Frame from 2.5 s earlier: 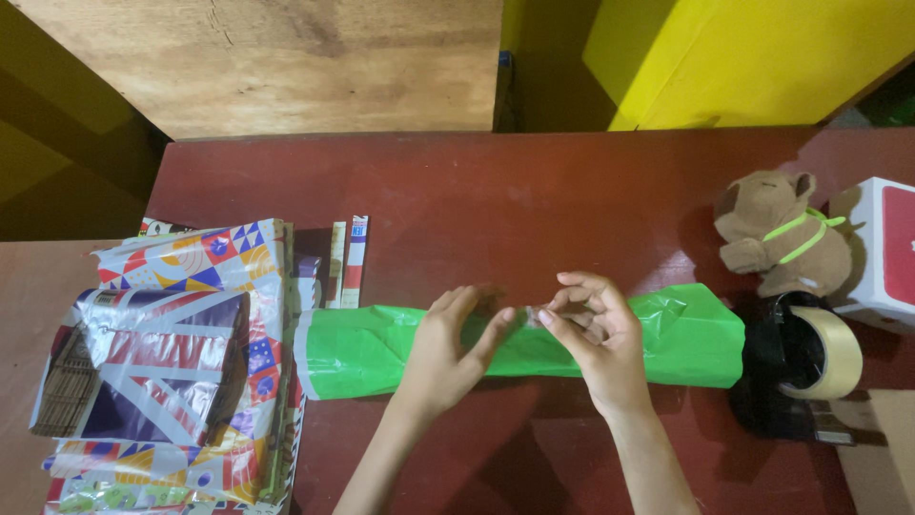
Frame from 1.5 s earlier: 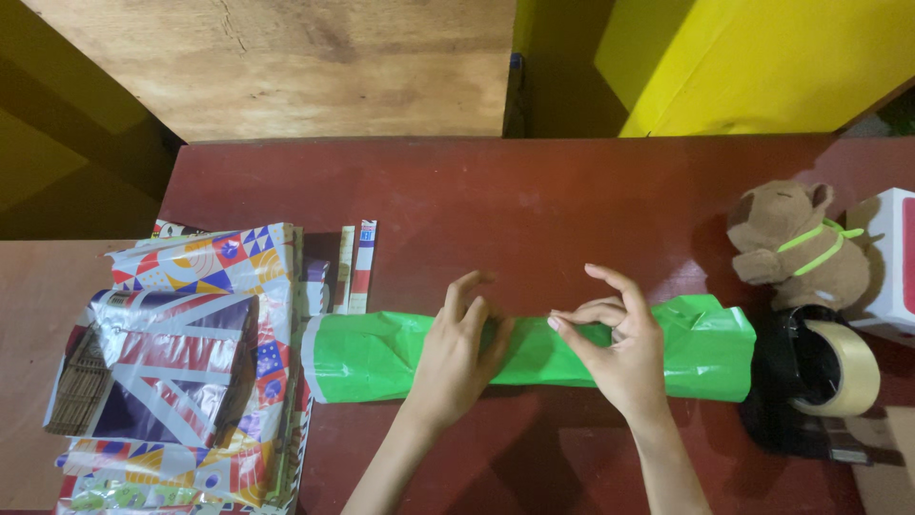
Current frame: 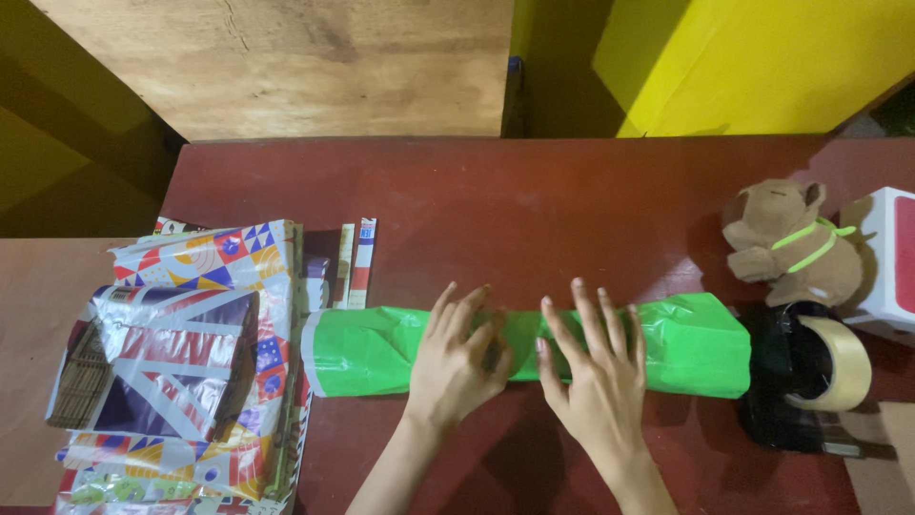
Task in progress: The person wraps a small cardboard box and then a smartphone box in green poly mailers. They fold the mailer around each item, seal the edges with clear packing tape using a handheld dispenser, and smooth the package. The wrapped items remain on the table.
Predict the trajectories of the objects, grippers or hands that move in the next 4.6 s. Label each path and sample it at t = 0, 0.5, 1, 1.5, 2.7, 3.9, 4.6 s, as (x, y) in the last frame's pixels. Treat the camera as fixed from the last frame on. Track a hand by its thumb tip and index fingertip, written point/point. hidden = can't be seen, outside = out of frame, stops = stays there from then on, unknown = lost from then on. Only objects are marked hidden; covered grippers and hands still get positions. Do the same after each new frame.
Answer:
left hand: (503, 344)/(506, 313) (521, 347)/(514, 293) (470, 334)/(448, 275) (310, 313)/(325, 341) (331, 332)/(322, 353) (292, 316)/(323, 324) (214, 301)/(263, 291)
right hand: (543, 345)/(548, 301) (526, 314)/(531, 267) (535, 309)/(542, 311) (469, 313)/(477, 280) (461, 310)/(472, 307) (464, 304)/(477, 309) (460, 304)/(471, 289)

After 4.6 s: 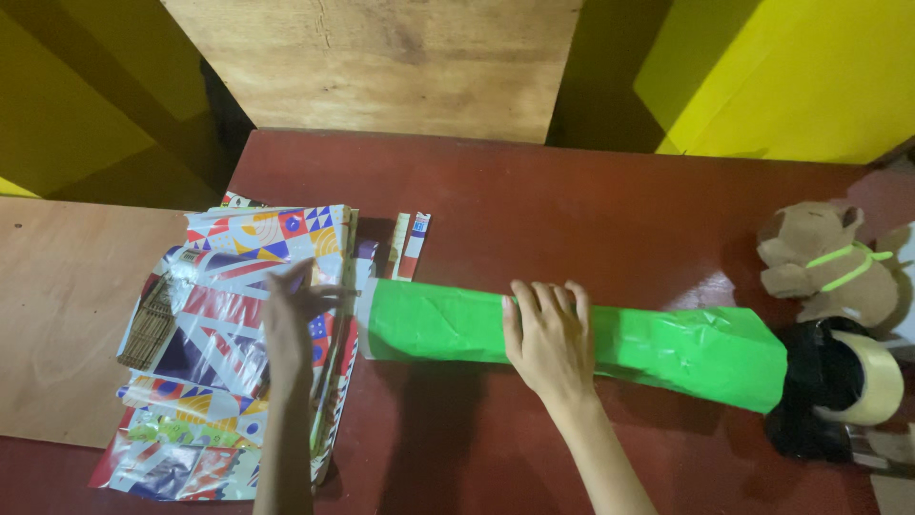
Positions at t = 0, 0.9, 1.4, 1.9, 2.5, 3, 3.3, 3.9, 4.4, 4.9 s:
strip of clear tape: hidden hidden hidden hidden (856, 478) (845, 483) (827, 476) (828, 463) (820, 463) (816, 472)
left hand: (280, 276)/(320, 273) (490, 340)/(470, 318) (817, 503)/(823, 457) (834, 478)/(821, 446) (835, 473)/(829, 446) (823, 469)/(811, 438) (835, 474)/(822, 442) (886, 478)/(843, 448) (876, 474)/(846, 455) (872, 464)/(839, 449)
right hand: (506, 298)/(517, 285) (672, 413)/(685, 390) (874, 457)/(887, 445) (857, 442)/(863, 441) (874, 500)/(863, 496) (860, 512)/outside (840, 496)/(835, 495) (848, 478)/(820, 472) (832, 475)/(813, 479) (829, 485)/(813, 471)

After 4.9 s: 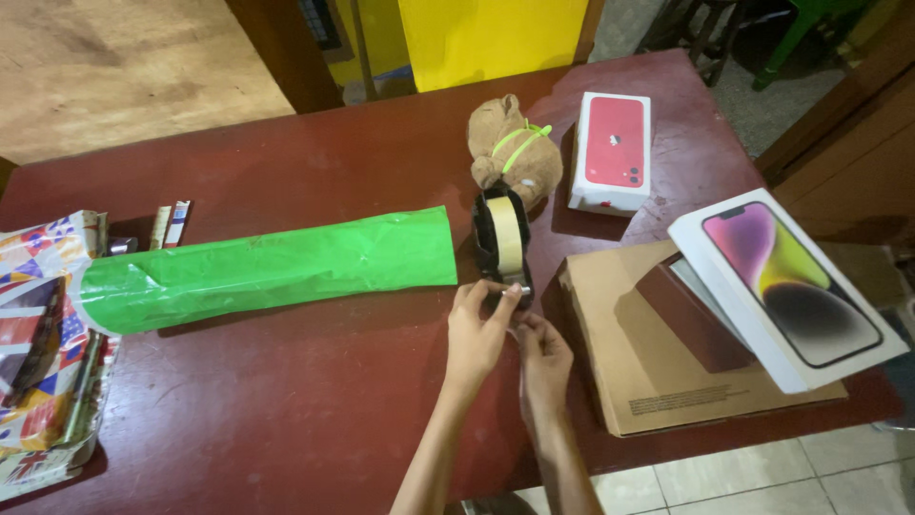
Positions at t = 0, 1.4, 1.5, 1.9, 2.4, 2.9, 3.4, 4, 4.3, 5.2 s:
green poly mailer package: (269, 267) (269, 267) (269, 267) (269, 267) (302, 259) (307, 264) (306, 263) (300, 262) (302, 262) (295, 256)
strip of clear tape: (516, 318) (384, 328) (360, 327) (244, 267) (244, 225) (246, 228) (191, 253) (170, 273) (168, 273) hidden
left hand: (514, 290)/(507, 290) (355, 330)/(357, 310) (331, 328)/(327, 304) (96, 299)/(81, 296) (120, 292)/(131, 285) (127, 295)/(157, 295) (135, 288)/(154, 285) (136, 289)/(153, 283) (136, 289)/(154, 284) (127, 289)/(132, 292)
right hand: (526, 324)/(515, 318) (398, 329)/(398, 324) (372, 329)/(372, 322) (250, 272)/(259, 270) (259, 228)/(265, 223) (257, 225)/(257, 221) (195, 252)/(207, 252) (175, 268)/(185, 267) (175, 269)/(187, 266) (158, 252)/(183, 201)

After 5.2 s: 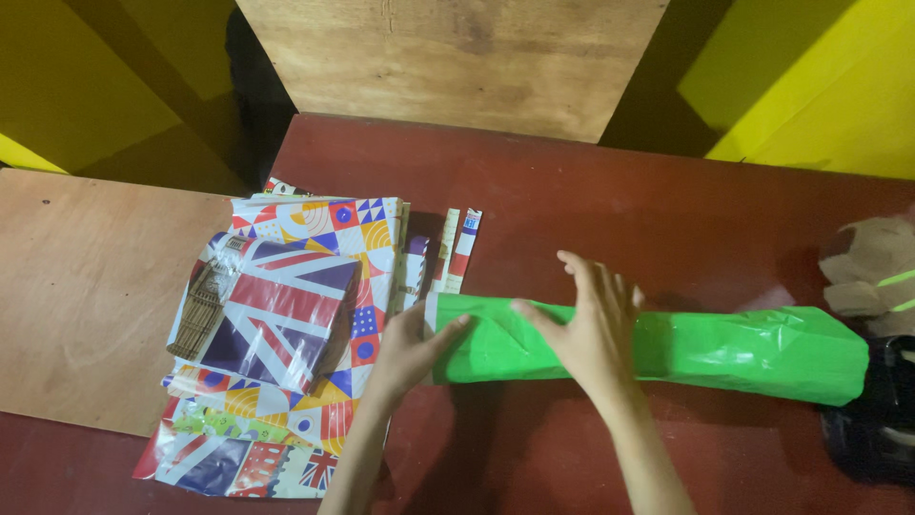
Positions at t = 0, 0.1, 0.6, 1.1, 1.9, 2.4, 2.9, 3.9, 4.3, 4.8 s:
green poly mailer package: (646, 346) (643, 346) (655, 356) (653, 356) (647, 356) (631, 356) (616, 348) (632, 365) (643, 379) (643, 379)
left hand: (457, 317)/(444, 313) (426, 300)/(403, 294) (503, 388)/(482, 321) (456, 314)/(400, 273) (476, 313)/(488, 291) (631, 368)/(633, 314) (633, 373)/(645, 323) (732, 408)/(730, 353) (787, 437)/(808, 390) outside/(912, 417)
right hand: (522, 300)/(567, 256) (556, 299)/(565, 269) (524, 381)/(530, 314) (523, 332)/(534, 299) (589, 320)/(611, 285) (667, 352)/(686, 307) (825, 388)/(850, 381) (817, 380)/(804, 371) outside outside/(914, 467)

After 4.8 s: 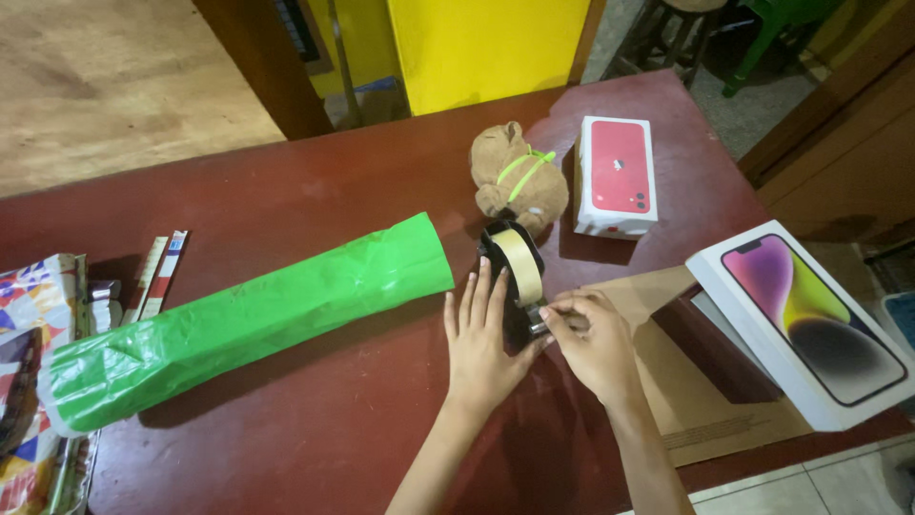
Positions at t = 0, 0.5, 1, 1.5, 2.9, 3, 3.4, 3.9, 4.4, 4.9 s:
strip of clear tape: hidden (542, 316) (548, 340) (549, 344) (546, 333) (541, 341) (554, 345) (459, 299) (459, 276) (455, 269)
left hand: (552, 341)/(501, 270) (542, 341)/(497, 265) (543, 336)/(495, 264) (542, 334)/(493, 262) (527, 343)/(500, 266) (527, 343)/(502, 265) (508, 345)/(500, 279) (375, 318)/(364, 277) (363, 352)/(328, 312) (352, 320)/(323, 283)
right hand: (549, 313)/(552, 308) (556, 332)/(555, 339) (560, 356)/(561, 359) (561, 359)/(559, 361) (555, 334)/(550, 330) (544, 342)/(545, 336) (563, 352)/(567, 338) (470, 313)/(470, 297) (442, 305)/(477, 249) (447, 298)/(485, 239)

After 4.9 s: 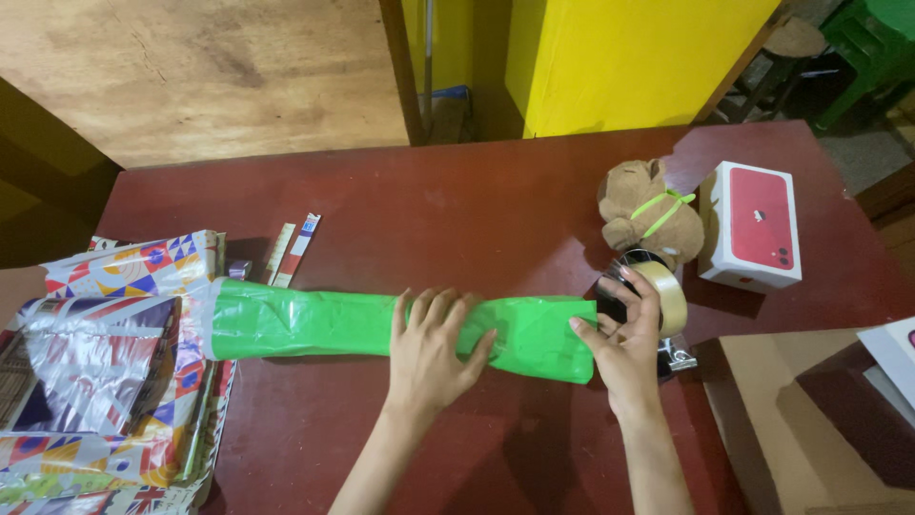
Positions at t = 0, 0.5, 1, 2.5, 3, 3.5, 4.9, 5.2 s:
green poly mailer package: (403, 326) (397, 344) (397, 332) (409, 326) (406, 326) (404, 325) (399, 326) (393, 327)
strip of clear tape: (589, 293) (590, 278) (583, 267) (529, 278) (528, 277) (526, 272) (564, 236) (569, 252)
left hand: (492, 330)/(468, 289) (485, 307)/(457, 302) (485, 297)/(462, 292) (513, 279)/(502, 275) (512, 274)/(502, 272) (513, 272)/(503, 264) (517, 311)/(503, 243) (441, 344)/(441, 276)
right hand: (578, 321)/(626, 269) (585, 302)/(626, 255) (577, 286)/(612, 242) (537, 281)/(565, 227) (535, 282)/(553, 228) (536, 278)/(551, 229) (561, 268)/(610, 205) (578, 288)/(626, 221)

